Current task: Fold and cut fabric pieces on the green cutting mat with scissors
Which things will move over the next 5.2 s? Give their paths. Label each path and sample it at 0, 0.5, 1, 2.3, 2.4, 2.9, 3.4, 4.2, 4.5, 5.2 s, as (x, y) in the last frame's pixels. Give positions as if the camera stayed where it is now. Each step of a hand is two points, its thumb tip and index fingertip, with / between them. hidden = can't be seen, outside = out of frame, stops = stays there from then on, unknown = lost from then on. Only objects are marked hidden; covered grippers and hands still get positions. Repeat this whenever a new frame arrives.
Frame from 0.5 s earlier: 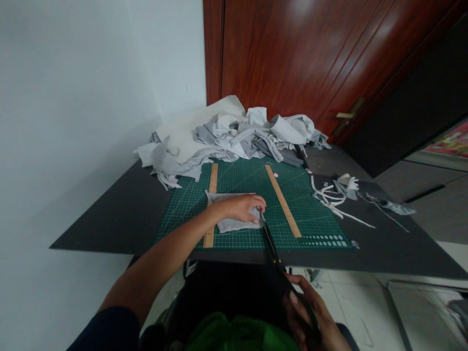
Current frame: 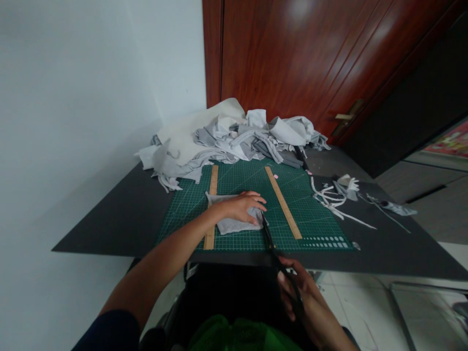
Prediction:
black tailor scissors: (276, 259) (277, 258) (276, 263) (275, 262) (275, 261) (275, 260) (275, 261) (278, 265) (286, 279) (283, 265)
folded gray fabric piece: (235, 214) (236, 214) (237, 212) (237, 212) (237, 212) (237, 212) (237, 213) (237, 219) (242, 230) (242, 231)
left hand: (255, 226)/(265, 214) (254, 226)/(253, 213) (255, 226)/(265, 216) (257, 230)/(266, 215) (258, 229)/(266, 214) (257, 229)/(268, 205) (256, 230)/(261, 213) (260, 235)/(261, 217) (268, 255)/(268, 230) (260, 229)/(269, 215)
right hand: (279, 270)/(276, 262) (280, 270)/(278, 262) (280, 276)/(278, 267) (275, 273)/(274, 263) (275, 274)/(274, 263) (277, 274)/(274, 264) (276, 274)/(274, 264) (283, 281)/(282, 271) (297, 302)/(292, 290) (289, 281)/(286, 271)

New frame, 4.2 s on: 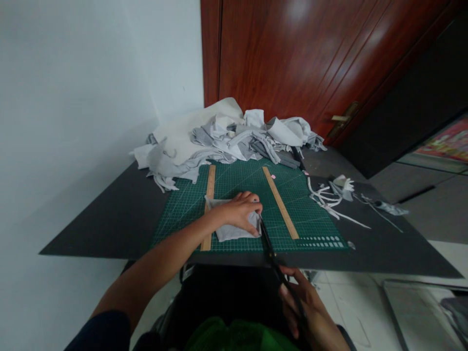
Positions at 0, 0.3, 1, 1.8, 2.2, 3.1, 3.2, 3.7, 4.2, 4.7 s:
black tailor scissors: (276, 265) (283, 280) (280, 265) stops
folded gray fabric piece: (234, 219) (239, 231) (239, 232) stops
left hand: (257, 236)/(258, 217) (265, 255)/(265, 230) (257, 230)/(266, 215) (257, 230)/(268, 222) (257, 230)/(265, 218) (258, 232)/(268, 224) (258, 232)/(268, 223) (258, 232)/(268, 223) (258, 232)/(268, 222) (258, 232)/(263, 222)
right hand: (281, 282)/(279, 272) (294, 303)/(289, 290) (287, 281)/(283, 272) (288, 282)/(284, 271) (289, 282)/(285, 270) (291, 286)/(287, 274) stops

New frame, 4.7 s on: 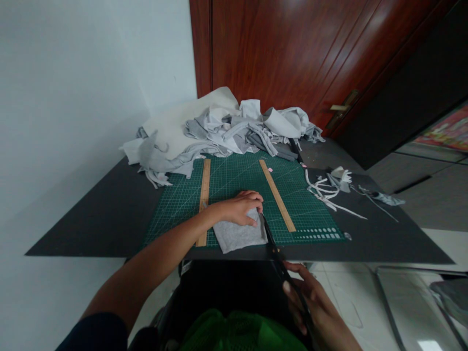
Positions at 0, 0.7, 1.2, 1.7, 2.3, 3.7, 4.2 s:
left hand: (254, 226)/(259, 216) (254, 227)/(261, 215) (254, 227)/(263, 214) (255, 227)/(263, 215) (254, 227)/(263, 215) (254, 228)/(262, 206) (260, 213)/(265, 203)
right hand: (286, 280)/(284, 265) (286, 280)/(284, 266) (284, 281)/(282, 272) (285, 281)/(283, 269) (283, 276)/(282, 266) (281, 270)/(278, 260) (284, 267)/(278, 254)

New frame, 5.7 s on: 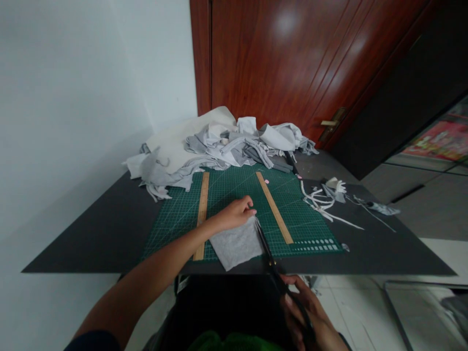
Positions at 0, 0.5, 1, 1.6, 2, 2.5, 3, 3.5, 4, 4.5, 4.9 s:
black tailor scissors: (275, 273) (279, 274) (285, 283) (284, 278) (280, 275) (279, 276) (279, 275) (279, 276) (278, 276) (279, 271) (279, 270)
folded gray fabric piece: (235, 241) (236, 241) (237, 249) stops
left hand: (254, 216)/(252, 209) (249, 213)/(250, 217) (259, 233)/(262, 228) (261, 233)/(264, 234) (260, 236)/(265, 232) (260, 236)/(260, 226) (261, 238)/(262, 228) (261, 238)/(263, 228) (261, 238)/(263, 228) (261, 239)/(263, 227) (261, 238)/(260, 223)
right hand: (283, 292)/(279, 280) (290, 295)/(284, 283) (300, 305)/(292, 290) (294, 300)/(290, 286) (290, 292)/(286, 281) (291, 292)/(286, 280) (289, 292)/(285, 281) (288, 295)/(285, 280) (287, 296)/(284, 281) (285, 288)/(283, 278) (284, 287)/(282, 277)

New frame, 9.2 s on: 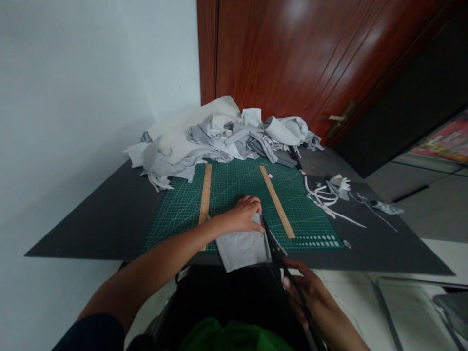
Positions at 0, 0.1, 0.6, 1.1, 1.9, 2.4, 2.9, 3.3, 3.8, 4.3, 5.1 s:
right hand: (286, 277)/(281, 264) (286, 276)/(281, 264) (284, 277)/(281, 267) (286, 277)/(282, 264) (285, 273)/(281, 264) (284, 270)/(281, 259) (283, 270)/(280, 260) (282, 270)/(279, 260) (283, 271)/(278, 260) (280, 268)/(279, 258) (278, 264)/(277, 254)

